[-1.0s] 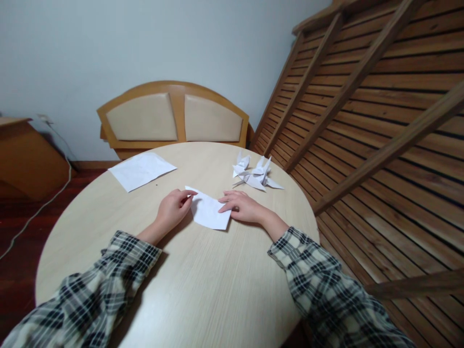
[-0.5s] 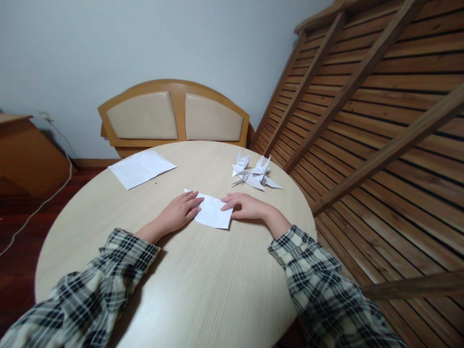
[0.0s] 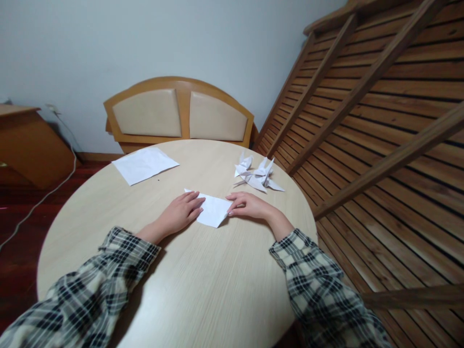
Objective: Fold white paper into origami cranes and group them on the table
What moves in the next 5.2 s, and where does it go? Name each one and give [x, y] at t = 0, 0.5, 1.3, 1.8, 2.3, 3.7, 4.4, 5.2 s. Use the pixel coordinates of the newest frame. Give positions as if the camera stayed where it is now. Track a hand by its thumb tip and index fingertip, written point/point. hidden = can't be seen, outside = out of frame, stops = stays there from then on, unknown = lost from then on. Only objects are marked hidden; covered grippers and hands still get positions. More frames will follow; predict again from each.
left hand: [202, 208]/[204, 200] [205, 215]/[206, 204] [209, 221]/[206, 205] [208, 223]/[208, 205] [209, 224]/[208, 208] [212, 221]/[213, 208] [214, 220]/[215, 209] [218, 223]/[216, 206]
right hand: [228, 215]/[227, 214] [227, 209]/[229, 211] [228, 201]/[232, 207] [227, 198]/[231, 203] [227, 198]/[229, 202] [226, 199]/[227, 201] [226, 199]/[226, 200] [214, 221]/[217, 194]

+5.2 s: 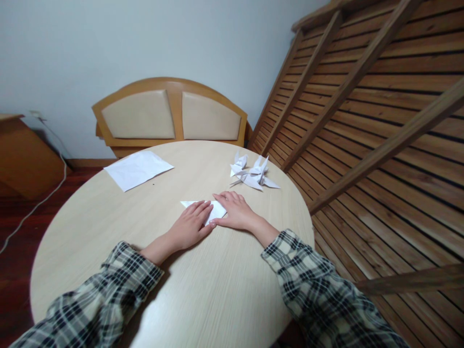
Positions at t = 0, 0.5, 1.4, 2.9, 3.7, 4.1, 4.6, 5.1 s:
folded white origami paper: [211, 211] [213, 210] [213, 210] [213, 209] [196, 185] [190, 189] [192, 191] [202, 204]
left hand: [216, 224]/[213, 208] [214, 225]/[213, 207] [214, 224]/[213, 207] [212, 223]/[208, 200] [201, 200]/[192, 186] [195, 196]/[194, 190] [198, 199]/[196, 190] [204, 205]/[202, 188]
right hand: [212, 222]/[213, 195] [217, 214]/[225, 189] [230, 200]/[236, 184] [221, 199]/[228, 205] [218, 198]/[213, 196] [213, 206]/[202, 202] [204, 211]/[202, 206] [202, 211]/[205, 189]

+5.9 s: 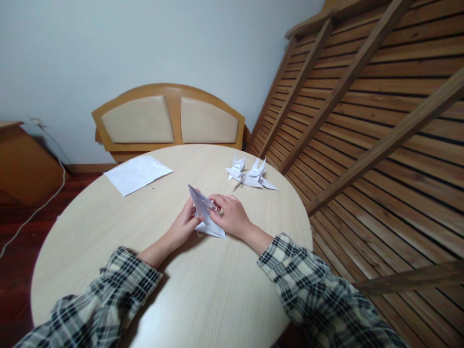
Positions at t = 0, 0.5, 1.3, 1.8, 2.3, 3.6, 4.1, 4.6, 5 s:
folded white origami paper: [205, 212] [199, 208] [201, 208] [206, 204] [216, 199] [203, 222] [197, 223] [200, 224] [202, 221]
left hand: [204, 215]/[203, 192] [204, 216]/[206, 201] [196, 210]/[198, 198] [197, 205]/[198, 193] [196, 207]/[198, 191] [196, 202]/[194, 213] [190, 199]/[185, 212] [196, 203]/[193, 207] [200, 207]/[197, 210]
right hand: [209, 211]/[205, 203] [212, 210]/[204, 201] [218, 208]/[206, 199] [227, 201]/[214, 194] [231, 192]/[223, 187] [219, 209]/[207, 207] [211, 209]/[204, 216] [209, 210]/[205, 214] [211, 207]/[206, 211]

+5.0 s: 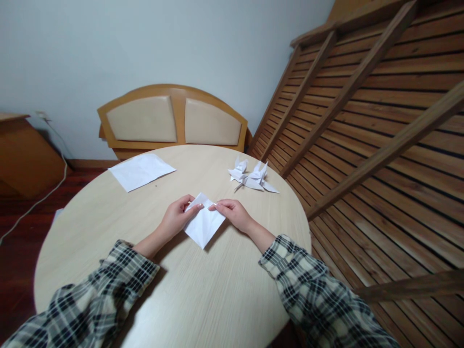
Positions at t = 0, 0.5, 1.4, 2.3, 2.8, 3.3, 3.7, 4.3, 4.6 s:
folded white origami paper: [204, 220] [209, 222] [203, 200] [206, 193] [206, 191] [207, 201] [206, 204] stops
left hand: [203, 206]/[199, 209] [202, 205]/[200, 212] [203, 204]/[205, 207] [207, 211]/[204, 217] [205, 208]/[201, 213] [194, 199]/[194, 207] [206, 215]/[207, 205] [209, 219]/[207, 207] [209, 221]/[207, 208]
right hand: [213, 207]/[208, 210] [213, 208]/[208, 212] [218, 199]/[210, 202] [221, 194]/[216, 199] [222, 193]/[217, 199] [217, 200]/[213, 204] [215, 211]/[208, 212] [221, 210]/[213, 207] [220, 210]/[213, 208]

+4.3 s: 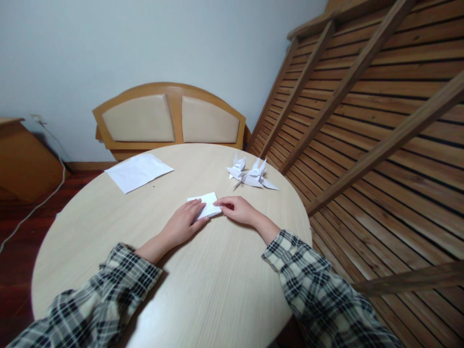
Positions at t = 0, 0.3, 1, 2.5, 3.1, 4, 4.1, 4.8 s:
folded white origami paper: [207, 205] [207, 205] [207, 207] [209, 211] [213, 213] [218, 216] stops
left hand: [208, 218]/[206, 206] [208, 220]/[206, 207] [207, 220]/[206, 206] [204, 214]/[208, 210] [203, 221]/[210, 213] [210, 232]/[220, 220] [210, 232]/[221, 221] [211, 234]/[220, 225]
right hand: [221, 208]/[212, 206] [220, 209]/[212, 207] [222, 209]/[214, 207] [219, 216]/[217, 218] [221, 208]/[223, 213] [221, 206]/[223, 209] [221, 206]/[224, 209] [223, 201]/[222, 205]

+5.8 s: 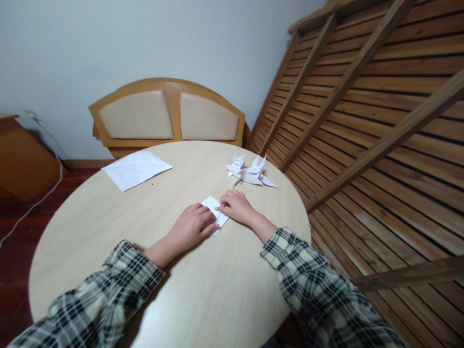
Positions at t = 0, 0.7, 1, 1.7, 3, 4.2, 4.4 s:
left hand: [218, 226]/[214, 224] [218, 231]/[215, 220] [216, 237]/[214, 220] [215, 238]/[213, 215] [216, 232]/[217, 206] [193, 223]/[212, 212] [195, 225]/[213, 214]
right hand: [215, 209]/[222, 209] [215, 208]/[221, 209] [215, 208]/[221, 209] [211, 225]/[222, 211] [217, 205]/[226, 205] [218, 209]/[213, 211] [219, 209]/[213, 212]

